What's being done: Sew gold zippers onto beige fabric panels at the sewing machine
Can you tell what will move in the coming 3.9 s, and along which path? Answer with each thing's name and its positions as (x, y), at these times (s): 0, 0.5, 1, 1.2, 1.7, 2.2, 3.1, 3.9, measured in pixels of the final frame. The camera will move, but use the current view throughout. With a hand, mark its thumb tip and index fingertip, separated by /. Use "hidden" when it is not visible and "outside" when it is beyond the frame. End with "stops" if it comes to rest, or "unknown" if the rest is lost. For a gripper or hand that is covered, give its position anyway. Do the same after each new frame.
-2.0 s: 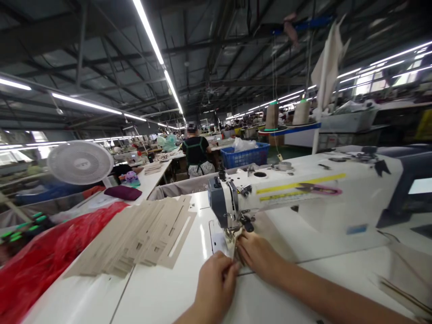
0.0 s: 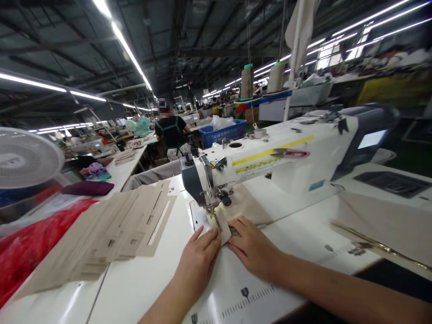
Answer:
beige fabric panel with gold zipper: (240, 207) (239, 202) (238, 202) (239, 200) (240, 198) (240, 198) (243, 193) (245, 220)
left hand: (216, 248)/(225, 239) (212, 233)/(220, 228) (213, 229)/(219, 226) (215, 224)/(219, 224) (213, 223)/(215, 225) (210, 223)/(213, 225) stops
right hand: (229, 242)/(226, 245) (227, 233)/(222, 232) (222, 222)/(214, 222) (221, 220)/(217, 223) (221, 218)/(217, 223) (220, 217)/(215, 221) (220, 218)/(220, 208) (237, 252)/(227, 244)

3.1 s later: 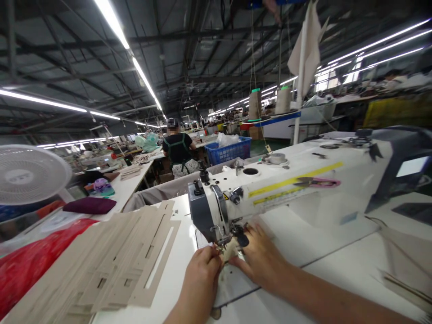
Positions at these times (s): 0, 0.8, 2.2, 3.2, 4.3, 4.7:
beige fabric panel with gold zipper: (260, 225) (266, 263) (276, 264) (265, 278) (269, 258) (264, 253)
left hand: (218, 261)/(226, 262) (220, 266)/(229, 265) outside/(250, 277) (237, 307)/(239, 317) outside/(319, 297) outside/(323, 289)
right hand: (234, 255)/(232, 242) (259, 312)/(245, 297) (260, 291)/(260, 305) (245, 216)/(248, 224) unknown

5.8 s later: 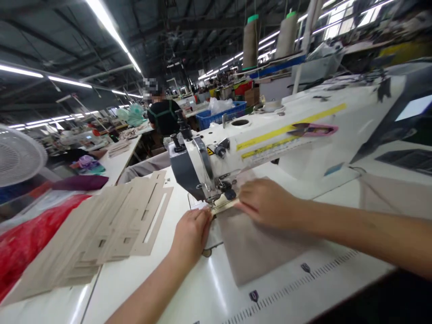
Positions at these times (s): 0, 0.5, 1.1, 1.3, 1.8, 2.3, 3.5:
beige fabric panel with gold zipper: (251, 230) (253, 201) (257, 203) (257, 202) (257, 200) (255, 198) (245, 222)
right hand: (235, 201)/(240, 204) (223, 223)/(220, 225) (223, 214)/(218, 215) (223, 212)/(217, 214) (224, 212)/(219, 214) (220, 210)/(219, 214) (226, 224)/(224, 207)

